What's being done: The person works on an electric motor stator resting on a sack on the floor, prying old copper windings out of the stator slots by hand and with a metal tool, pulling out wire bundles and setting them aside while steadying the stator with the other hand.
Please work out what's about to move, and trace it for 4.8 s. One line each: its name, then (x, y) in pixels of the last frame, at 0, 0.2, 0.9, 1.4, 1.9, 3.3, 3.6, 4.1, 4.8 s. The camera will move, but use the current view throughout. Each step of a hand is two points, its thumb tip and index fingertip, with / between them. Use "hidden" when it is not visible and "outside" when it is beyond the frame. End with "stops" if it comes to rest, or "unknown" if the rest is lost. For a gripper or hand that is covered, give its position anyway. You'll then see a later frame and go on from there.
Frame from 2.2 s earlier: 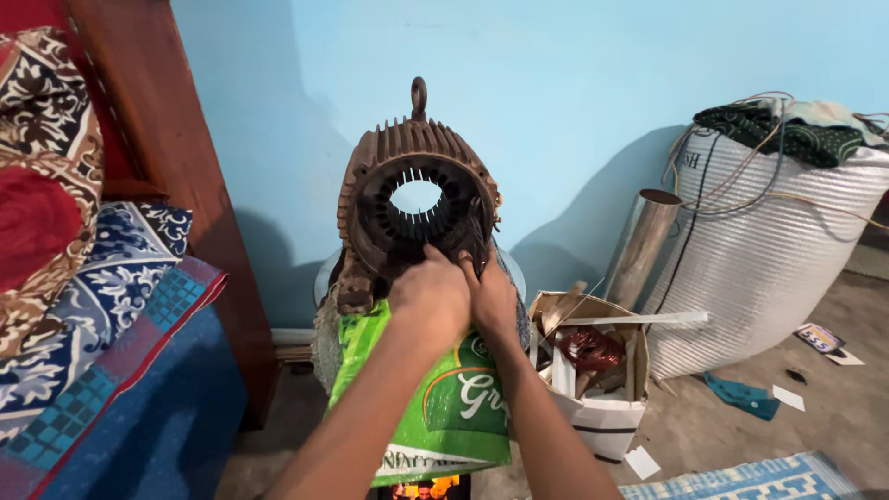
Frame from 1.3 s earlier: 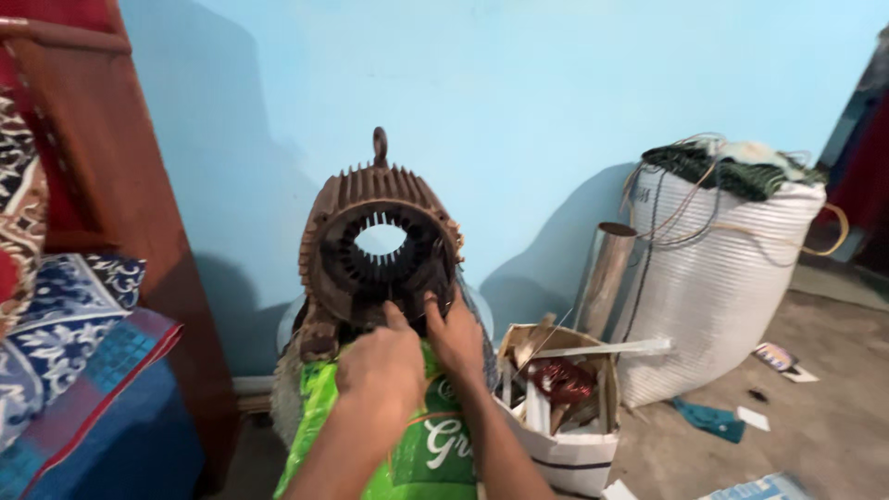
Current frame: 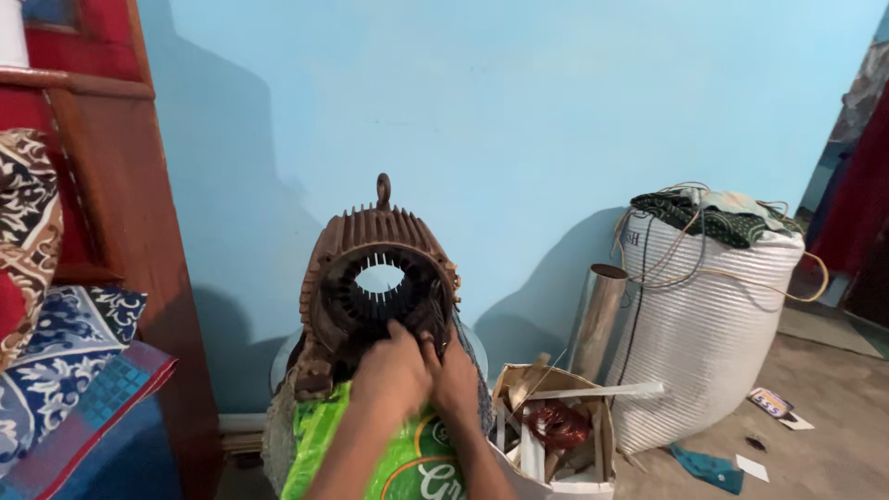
flat metal file: hidden hidden (392, 333) (395, 318) (394, 312) hidden (398, 302) (410, 337) (406, 309)
left hand: (419, 364)/(385, 322) (416, 375)/(384, 328) (396, 381)/(372, 324) (422, 356)/(384, 320) (418, 361)/(381, 317) (417, 362)/(404, 321) (425, 346)/(391, 310) (423, 349)/(397, 313) (427, 343)/(398, 302)

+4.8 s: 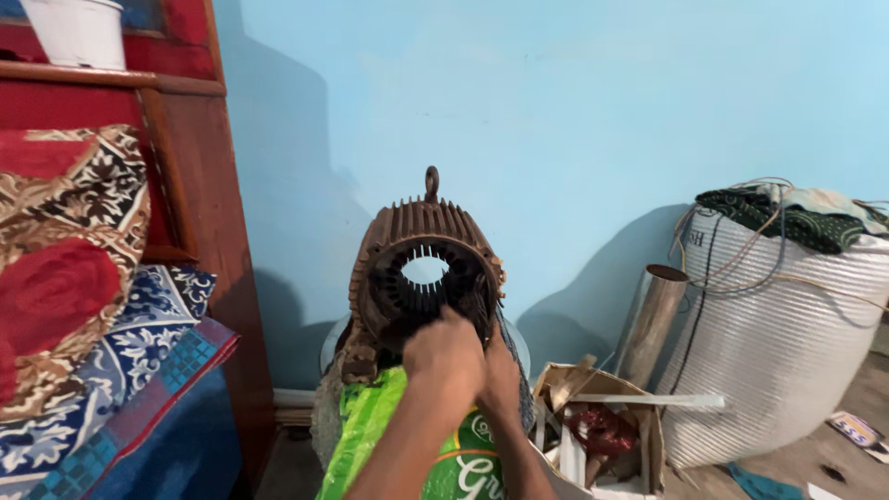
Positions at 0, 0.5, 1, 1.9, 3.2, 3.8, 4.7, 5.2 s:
flat metal file: (444, 306) (448, 304) (452, 302) (459, 301) (460, 291) hidden hidden (462, 297)
left hand: (465, 341)/(437, 298) (468, 342)/(448, 321) (471, 320)/(457, 313) (469, 311)/(456, 315) (479, 304)/(468, 306) (482, 335)/(473, 329) (479, 330)/(446, 302) (487, 302)/(481, 301)
right hand: (456, 344)/(490, 313) (455, 342)/(486, 310) (475, 333)/(490, 312) (472, 331)/(492, 306) (474, 345)/(498, 313) (463, 336)/(480, 322) (474, 328)/(491, 314) (480, 330)/(492, 308)

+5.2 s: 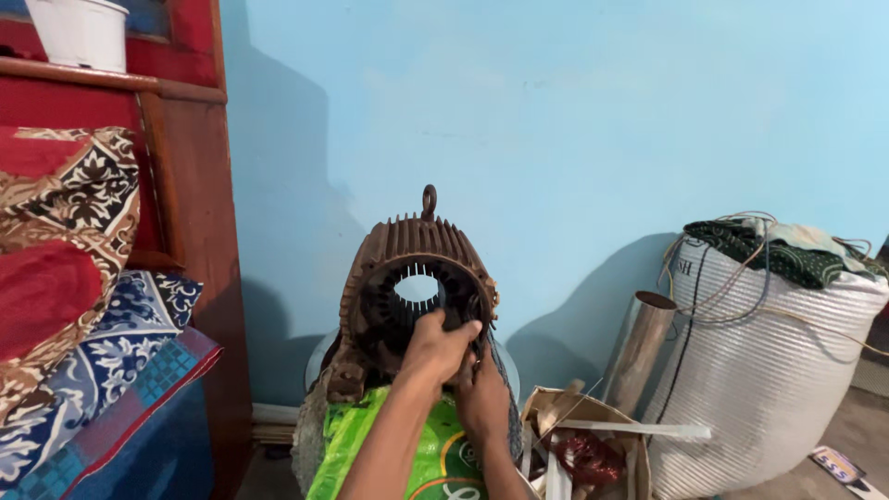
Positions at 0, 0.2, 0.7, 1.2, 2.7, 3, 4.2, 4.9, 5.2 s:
flat metal file: (451, 322) (458, 327) (462, 332) hidden (457, 330) (457, 329) (463, 342) (431, 344) (442, 296)
left hand: (476, 328)/(471, 327) (483, 334)/(457, 317) (473, 356)/(449, 332) (467, 367)/(438, 328) (473, 344)/(450, 324) (472, 349)/(446, 334) (467, 358)/(433, 310) (448, 363)/(448, 335) (465, 324)/(450, 323)
right hand: (469, 357)/(482, 334) (458, 369)/(474, 345) (455, 370)/(480, 338) (463, 367)/(487, 337) (452, 361)/(483, 329) (460, 366)/(481, 336) (451, 377)/(485, 343) (465, 356)/(477, 342) (463, 359)/(477, 338)

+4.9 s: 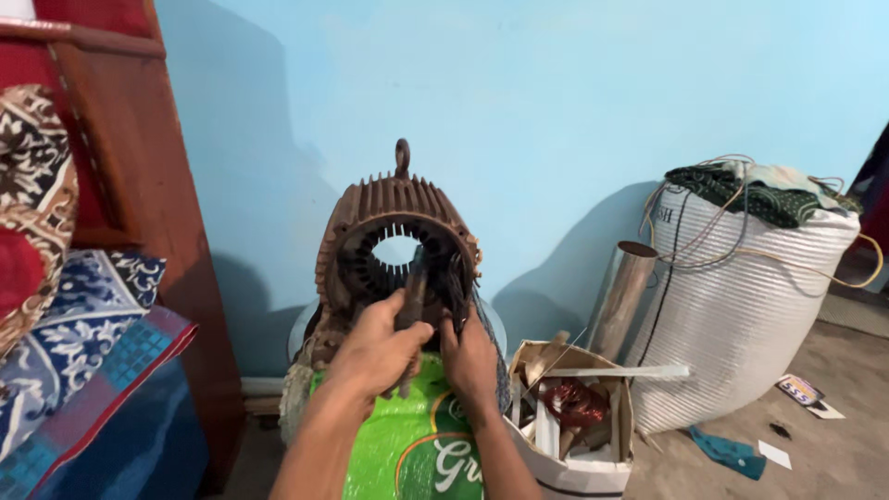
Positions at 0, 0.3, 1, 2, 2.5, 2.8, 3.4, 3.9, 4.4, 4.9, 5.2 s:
flat metal file: (413, 306) (422, 257) hidden (441, 272) (426, 309) (394, 361) (386, 280) (388, 281) (388, 324) (389, 284) (384, 306)
left hand: (431, 323)/(430, 296) (446, 284)/(431, 284) (447, 307)/(432, 302) (461, 279)/(449, 276) (438, 333)/(421, 305) (398, 403)/(378, 358) (339, 297)/(341, 295) (335, 304)/(342, 291) stops
right hand: (448, 316)/(460, 301) (446, 319)/(460, 298) (447, 323)/(465, 296) (444, 320)/(458, 307) (449, 325)/(467, 297) (444, 405)/(423, 396) (376, 302)/(375, 298) (383, 299)/(383, 290) (381, 318)/(371, 295) (386, 305)/(385, 295) (385, 314)/(385, 290)

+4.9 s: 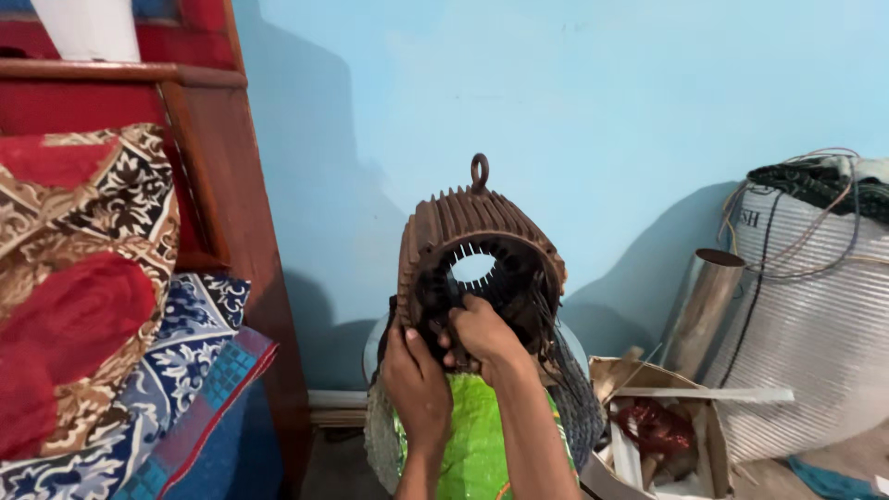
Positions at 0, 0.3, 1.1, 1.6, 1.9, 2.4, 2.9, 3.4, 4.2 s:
flat metal file: (456, 301) (458, 327) (455, 341) (449, 296) (495, 316) (444, 304) (457, 282) (466, 301) (461, 313)
left hand: (411, 326)/(417, 320) (412, 328)/(410, 318) (413, 328)/(408, 320) (413, 330)/(412, 318) (414, 330)/(406, 317) (415, 328)/(408, 316) (417, 329)/(407, 315) (415, 331)/(404, 310) (418, 329)/(401, 308)
right hand: (454, 323)/(451, 312) (460, 337)/(458, 310) (449, 318)/(452, 292) (448, 313)/(442, 310) (500, 335)/(496, 307) (451, 302)/(447, 293) (454, 297)/(451, 293) (481, 305)/(484, 307) (455, 317)/(448, 305)

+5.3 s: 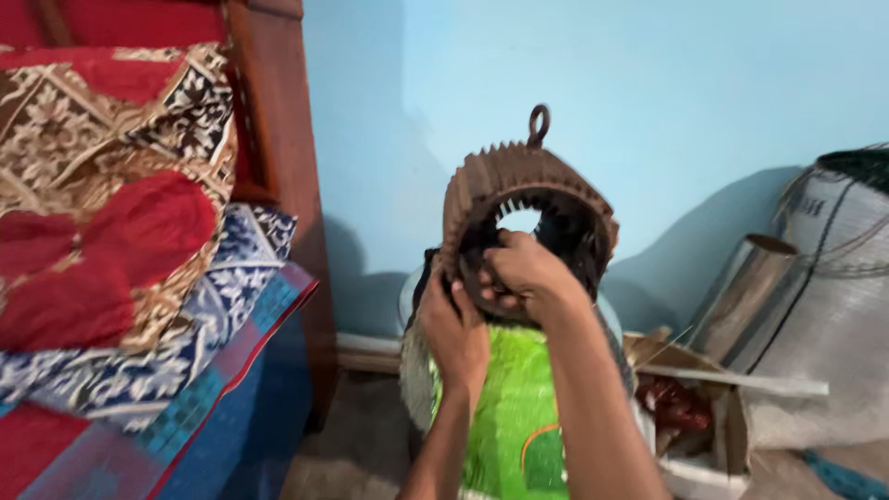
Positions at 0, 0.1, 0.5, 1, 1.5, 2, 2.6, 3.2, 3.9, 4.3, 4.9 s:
flat metal file: (492, 250) (499, 270) (504, 287) (495, 266) (481, 256) (491, 274) (532, 314) (493, 275) (488, 283) (503, 285) (472, 270)
left hand: (458, 282)/(446, 260) (456, 281)/(445, 265) (455, 283)/(447, 268) (456, 282)/(449, 271) (457, 283)/(450, 272) (457, 283)/(448, 272) (449, 283)/(439, 279) (454, 284)/(442, 273) (460, 290)/(455, 286) (460, 291)/(452, 286) (460, 288)/(445, 280)
right hand: (488, 254)/(484, 248) (495, 282)/(492, 260) (498, 282)/(488, 270) (490, 251)/(490, 254) (483, 263)/(477, 256) (484, 265)/(477, 247) (538, 343)/(525, 304) (497, 272)/(481, 269) (479, 256)/(473, 258) (489, 271)/(486, 245) (481, 266)/(486, 257)

